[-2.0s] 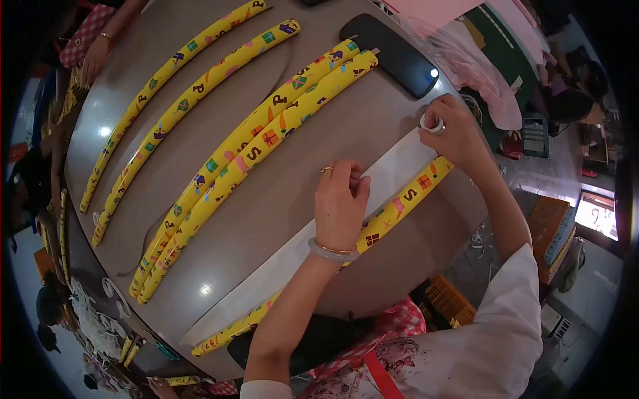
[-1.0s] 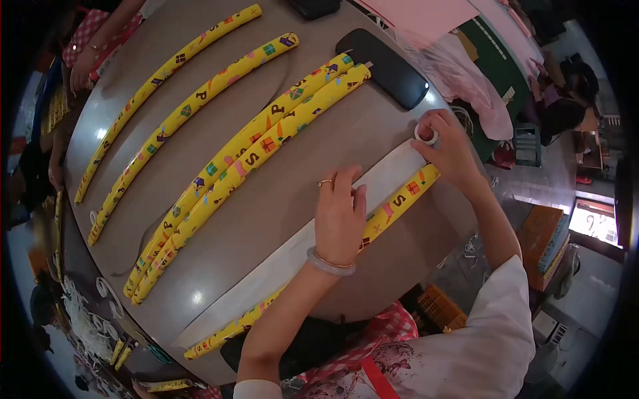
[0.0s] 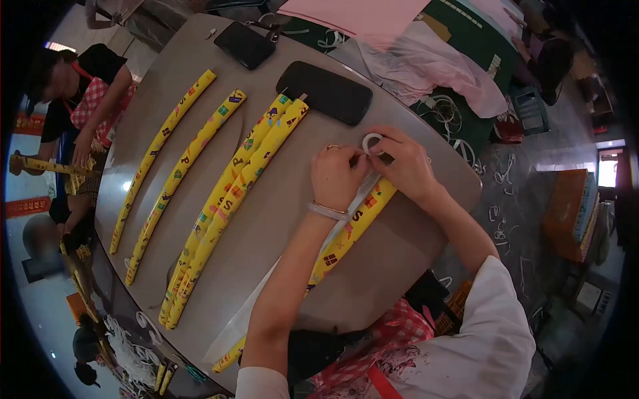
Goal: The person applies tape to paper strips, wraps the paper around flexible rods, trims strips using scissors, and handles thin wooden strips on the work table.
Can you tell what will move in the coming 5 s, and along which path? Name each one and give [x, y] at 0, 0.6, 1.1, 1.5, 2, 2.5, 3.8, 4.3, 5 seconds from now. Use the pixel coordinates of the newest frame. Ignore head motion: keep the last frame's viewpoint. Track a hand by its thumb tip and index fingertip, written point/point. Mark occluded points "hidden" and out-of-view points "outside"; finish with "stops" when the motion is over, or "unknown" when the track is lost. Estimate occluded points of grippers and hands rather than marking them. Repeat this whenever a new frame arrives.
small white tape roll: [372, 144] [375, 144] [396, 138] stops
yellow patterned paper roll with white flap: [321, 265] [316, 269] [315, 271] [293, 304] [279, 316] [281, 309] outside [237, 371] [223, 371]
left hand: [362, 156]/[359, 154] [361, 157]/[357, 154] [358, 160]/[359, 145] [313, 199]/[309, 175] [267, 301]/[265, 291] [264, 295]/[262, 285] [242, 369]/[236, 358] [206, 361]/[201, 357] [207, 362]/[206, 357]
right hand: [376, 158]/[378, 152] [376, 159]/[381, 153] [397, 150]/[402, 138] [367, 162]/[368, 149] [352, 165]/[347, 162] [338, 177]/[345, 169] [395, 229]/[398, 221] [217, 358]/[213, 349] [206, 368]/[202, 363]

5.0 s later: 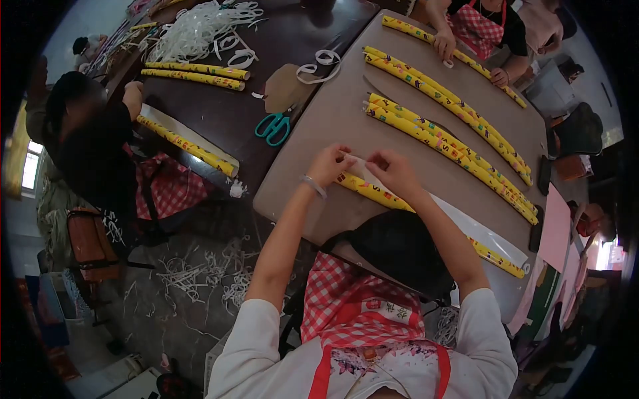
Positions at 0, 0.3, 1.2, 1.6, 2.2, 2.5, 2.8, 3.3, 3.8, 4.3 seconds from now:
yellow patterned paper roll with white flap: [435, 206] [432, 209] [433, 209] [433, 209] [433, 208] [432, 207] [433, 208] [400, 202] [395, 204] [394, 205]
left hand: [353, 160]/[348, 157] [347, 163]/[346, 157] [345, 163]/[347, 155] [346, 158]/[346, 155] [346, 164]/[344, 150] [346, 163]/[343, 149] stops
right hand: [368, 166]/[370, 160] [349, 162]/[353, 157] [350, 157]/[353, 155] [352, 159]/[354, 159] [354, 154]/[355, 151] [353, 154]/[355, 150] [350, 159]/[353, 156] [350, 156]/[352, 152] [347, 160]/[351, 156] [347, 160]/[349, 156]

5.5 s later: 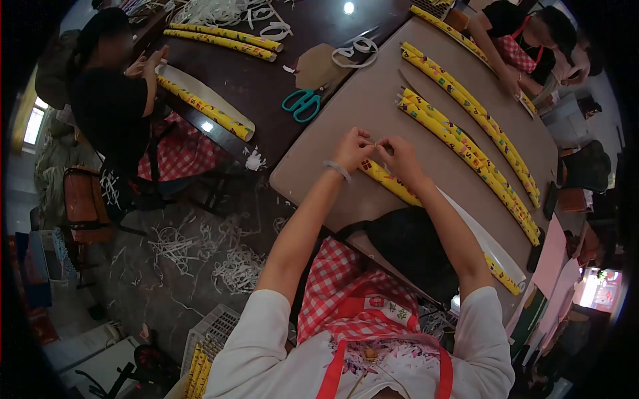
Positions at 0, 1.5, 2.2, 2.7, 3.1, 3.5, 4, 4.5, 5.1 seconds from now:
yellow patterned paper roll with white flap: [418, 200] [444, 205] [444, 203] [445, 204] [445, 208] [450, 211] [439, 213] stops
right hand: [379, 147]/[381, 144] [379, 148]/[383, 146] [377, 149]/[381, 148] [379, 149]/[384, 146] [381, 148]/[386, 148] [400, 154]/[404, 154] [395, 128]/[398, 124] [376, 145]/[380, 143] [393, 140]/[399, 139]

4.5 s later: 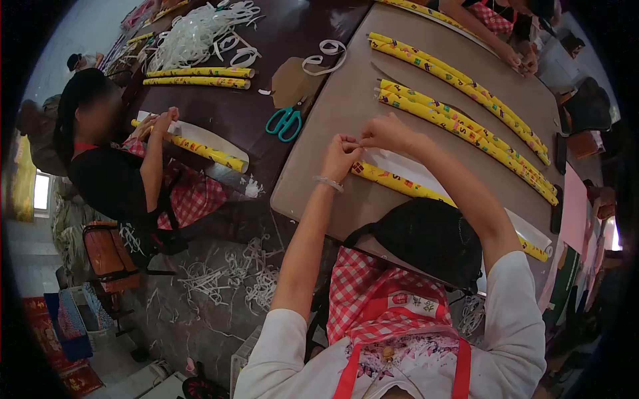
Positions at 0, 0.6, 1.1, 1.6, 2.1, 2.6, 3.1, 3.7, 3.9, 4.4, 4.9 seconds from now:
yellow patterned paper roll with white flap: [442, 198] [443, 199] [470, 206] [462, 209] [462, 214] [446, 207] stops
white tape backing strip: [379, 142] [377, 141] [387, 153] [459, 185] [524, 226] [486, 202] stops
thin brown strip: [438, 100] [438, 100] [438, 100] [438, 100] [438, 100] [438, 100] [438, 116] [442, 96] [448, 95] [476, 73] [544, 178]
left hand: [362, 149]/[352, 141] [362, 152]/[354, 140] [357, 153]/[349, 145] [354, 156]/[345, 150] [346, 155]/[335, 147] [351, 134]/[348, 128] [384, 78]/[387, 72] [392, 70]/[388, 69] [394, 69]/[392, 67] [502, 45]/[499, 47] [564, 202]/[553, 194]
right hand: [364, 146]/[368, 143] [377, 137]/[383, 134] [395, 157]/[395, 153] [468, 189]/[468, 185] [527, 228]/[527, 227] [540, 178]/[541, 174] [474, 116]/[474, 112] [474, 115]/[476, 109] [473, 113]/[478, 109] [531, 88]/[536, 74] [603, 246]/[594, 245]

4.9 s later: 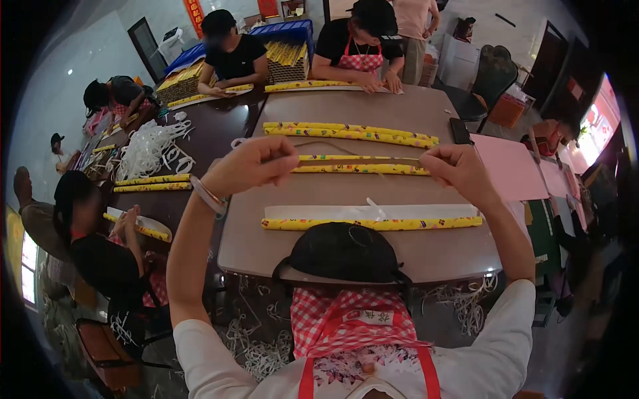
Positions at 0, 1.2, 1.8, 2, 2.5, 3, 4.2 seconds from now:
thin brown strip: [394, 159] [369, 220] [339, 219] [338, 219] [340, 219] [339, 219] [300, 217]
left hand: [295, 160]/[292, 162] [266, 219]/[271, 216] [259, 209]/[258, 207] [260, 210]/[257, 207] [261, 209]/[256, 206] [259, 207]/[254, 204] [273, 218]/[269, 214]
right hand: [425, 154]/[423, 162] [389, 223]/[392, 222] [335, 210]/[338, 213] [332, 209]/[336, 213] [333, 208]/[336, 212] [330, 205]/[332, 209] [288, 203]/[290, 207]

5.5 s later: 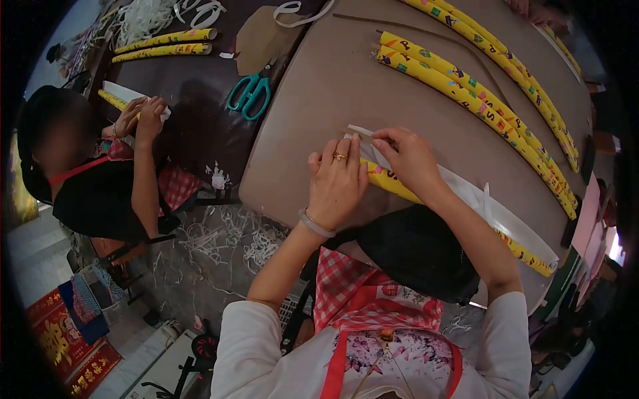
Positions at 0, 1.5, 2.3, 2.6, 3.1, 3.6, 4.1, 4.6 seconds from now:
thin brown strip: [381, 143] [378, 141] [463, 186] [462, 186] [459, 184] [459, 184] [461, 183] [453, 182]
right hand: [380, 141]/[379, 138] [378, 141]/[377, 137] [469, 191]/[470, 186] [469, 189]/[469, 186] [466, 188]/[466, 183] [466, 186]/[468, 182] [463, 186]/[467, 184] [460, 188]/[464, 180]

